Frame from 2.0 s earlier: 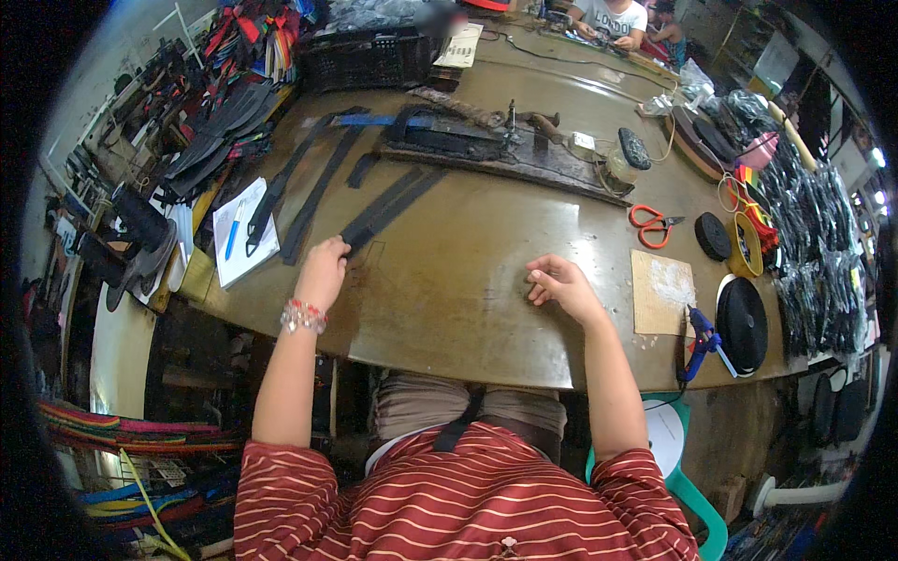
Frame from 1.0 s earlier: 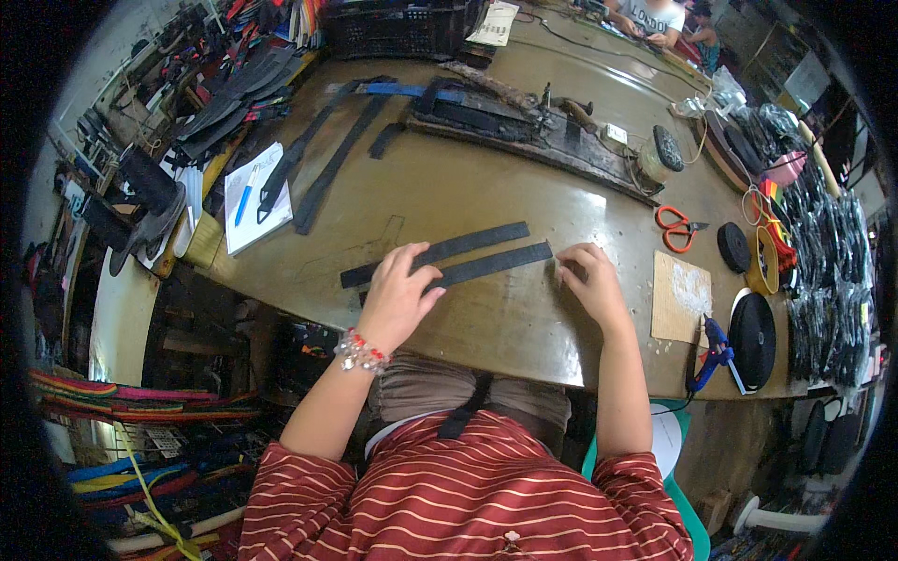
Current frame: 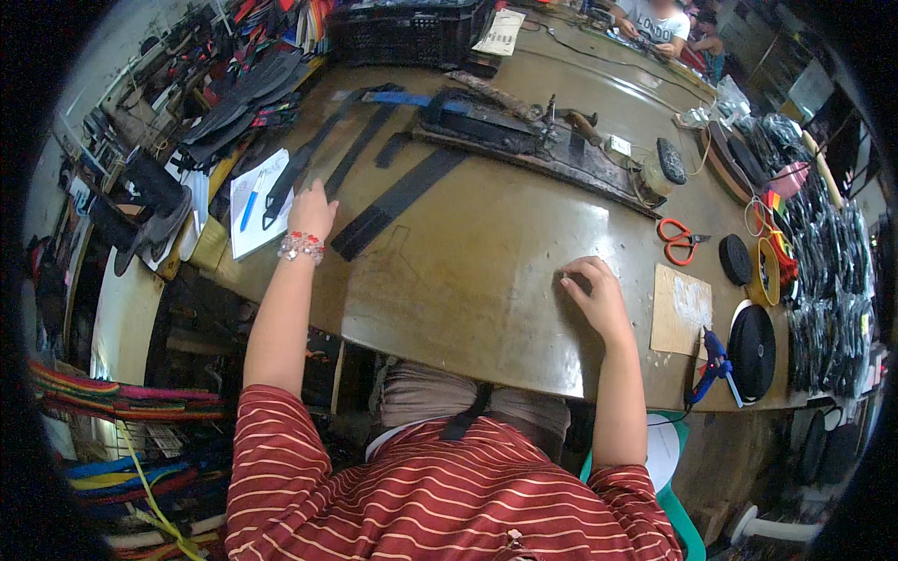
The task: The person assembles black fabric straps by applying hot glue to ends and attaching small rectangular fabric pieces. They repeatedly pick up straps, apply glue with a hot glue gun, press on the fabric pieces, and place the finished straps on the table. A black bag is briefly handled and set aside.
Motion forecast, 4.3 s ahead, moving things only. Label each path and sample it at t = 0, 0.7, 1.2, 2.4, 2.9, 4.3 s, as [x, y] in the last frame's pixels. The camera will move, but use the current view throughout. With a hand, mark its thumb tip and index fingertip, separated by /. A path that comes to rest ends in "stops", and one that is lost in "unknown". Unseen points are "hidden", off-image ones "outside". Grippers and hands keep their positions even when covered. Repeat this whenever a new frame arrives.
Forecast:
black fabric strap: [345, 160] [344, 175] [342, 178] [535, 322] [521, 289] [506, 285]
black fabric strap: [351, 163] [350, 177] [348, 182] [531, 334] [518, 330] [501, 325]
blue hot glue gun: [714, 360] [714, 360] [714, 360] [714, 360] [712, 362] [622, 348]
left hand: [333, 201]/[319, 189] [345, 198]/[328, 188] [366, 152]/[376, 150] [482, 317]/[495, 299] [528, 316]/[543, 281] [542, 298]/[539, 291]
right hand: [569, 283]/[569, 271] [562, 271]/[564, 262] [483, 277]/[486, 254] [595, 356]/[602, 339] [702, 376]/[715, 386] [604, 363]/[626, 353]

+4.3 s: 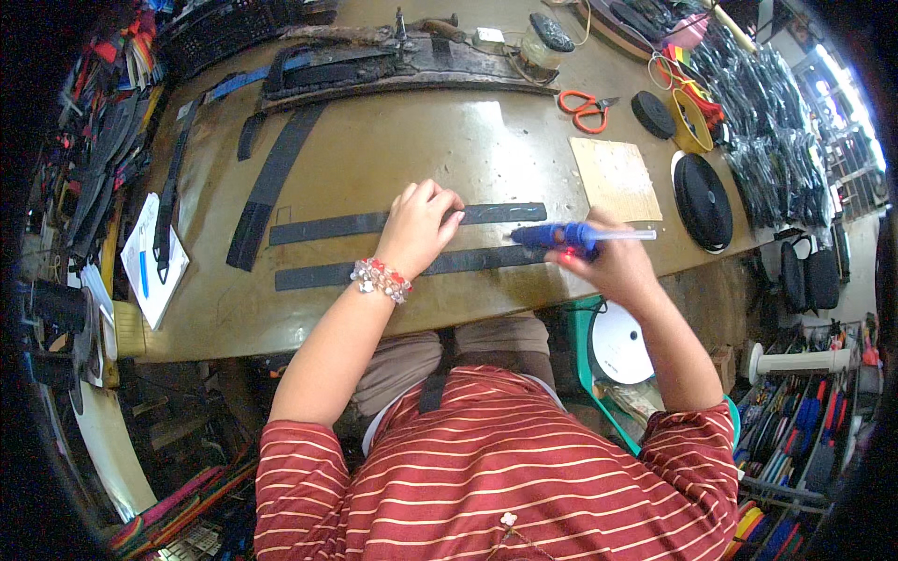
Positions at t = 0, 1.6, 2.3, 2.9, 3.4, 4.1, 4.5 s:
blue hot glue gun: [565, 238] [668, 211] stops
small black rectangular fabric piece: hidden hidden hidden hidden hidden [559, 183] [499, 211]
left hand: [459, 217]/[453, 210] outside/[747, 517] outside/[622, 517] [272, 83]/[250, 79] [390, 99]/[383, 78] [451, 232]/[455, 215] [443, 247]/[451, 228]
right hand: [553, 260]/[572, 242] [618, 256]/[622, 248] [596, 225]/[587, 216] [460, 385]/[422, 377] [526, 163]/[532, 118] [552, 205]/[556, 191] [504, 232]/[505, 218]

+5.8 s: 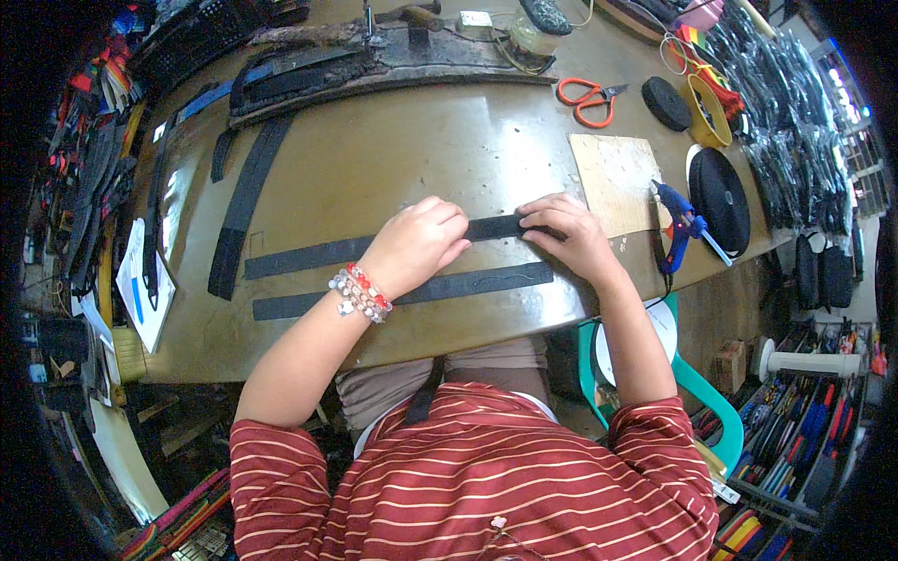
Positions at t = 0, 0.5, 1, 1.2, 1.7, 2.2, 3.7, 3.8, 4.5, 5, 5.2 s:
black fabric strap: [393, 244] [393, 244] [393, 244] [393, 244] [393, 244] [393, 244] [393, 244] [393, 244] [422, 247] [339, 265] [334, 277]
black fabric strap: [414, 292] [414, 292] [414, 292] [414, 292] [414, 292] [414, 292] [414, 292] [414, 292] [489, 196] [494, 178] [495, 180]
small black rectangular fabric piece: [505, 226] [493, 228] [497, 228] [497, 228] [497, 228] [497, 228] [497, 228] [497, 228] [453, 346] [336, 355] [291, 356]
small black rectangular fabric piece: hidden hidden [240, 77] [413, 137] [580, 247] [488, 276] [512, 274] [510, 274] [530, 259] [503, 240] [499, 239]
left hand: [463, 246]/[458, 234] [374, 148]/[370, 144] [255, 76]/[247, 80] [392, 144]/[384, 138] [457, 294]/[456, 276] [445, 319]/[448, 295] [474, 304]/[479, 295] [475, 304]/[479, 294] [454, 254]/[433, 232] [342, 292]/[324, 249] [331, 304]/[321, 266]
right hand: [530, 240]/[529, 224] [537, 240]/[536, 225] [571, 205]/[575, 199] [525, 227]/[532, 215] [567, 270]/[573, 253] [496, 292]/[499, 276] [549, 289]/[546, 282] [550, 283]/[544, 275] [531, 286]/[530, 254] [500, 274]/[505, 258] [497, 275]/[504, 257]

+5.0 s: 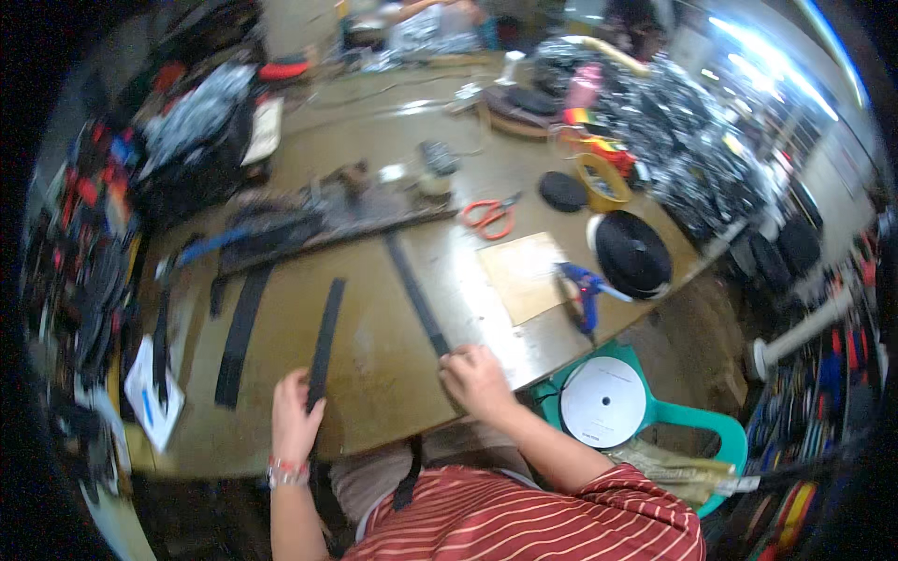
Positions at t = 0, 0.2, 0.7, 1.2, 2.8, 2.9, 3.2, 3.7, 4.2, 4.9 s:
black fabric strap: [317, 381] [315, 390] [175, 392] [179, 385] stops
black fabric strap: [418, 300] [419, 301] [418, 299] [406, 300] [385, 323] [386, 322] [381, 319] [385, 319] [382, 316] [374, 319]
small black rectangular fabric piece: [328, 452] [292, 455] [207, 455] hidden [200, 456] stops
small black rectangular fabric piece: [442, 348] [438, 347] [441, 346] [433, 345] [458, 363] [458, 362] [453, 356] [453, 354] [445, 355] [419, 356]
left hand: [323, 406]/[305, 373] [315, 416]/[304, 386] [183, 392]/[170, 369] [212, 341]/[202, 319] [388, 343]/[389, 325] [388, 343]/[389, 325] [388, 344]/[389, 322] [386, 344]/[386, 321] [391, 342]/[389, 321] [360, 334]/[362, 322]
right hand: [446, 375]/[447, 361] [443, 375]/[445, 361] [444, 374]/[447, 359] [440, 375]/[440, 360] [480, 378]/[486, 378] [480, 378]/[485, 379] [466, 370]/[476, 354] [458, 367]/[465, 349] [457, 365]/[457, 349] [429, 377]/[434, 356]

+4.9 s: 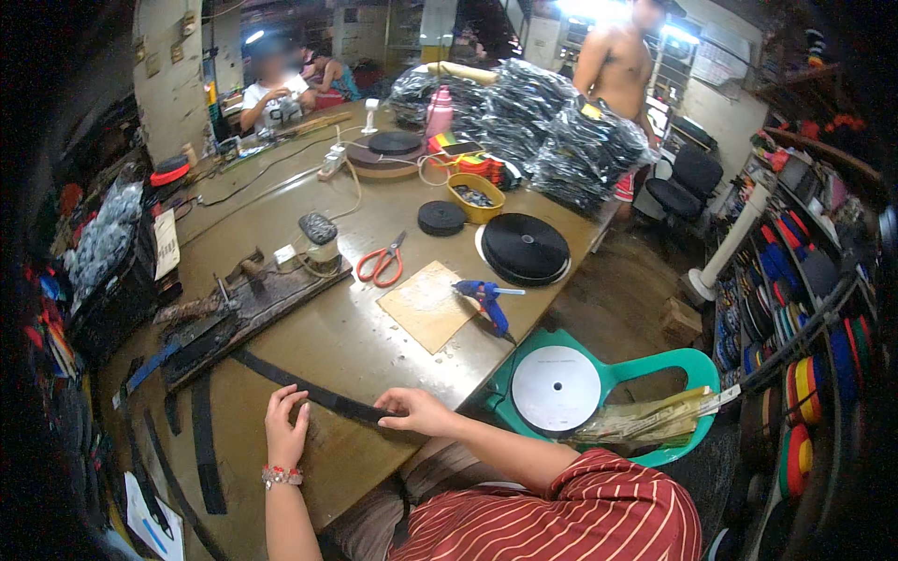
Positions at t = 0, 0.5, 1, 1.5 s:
right hand: [379, 426]/[377, 407] [374, 425]/[373, 407] [380, 411]/[379, 396] [432, 192]/[446, 168]

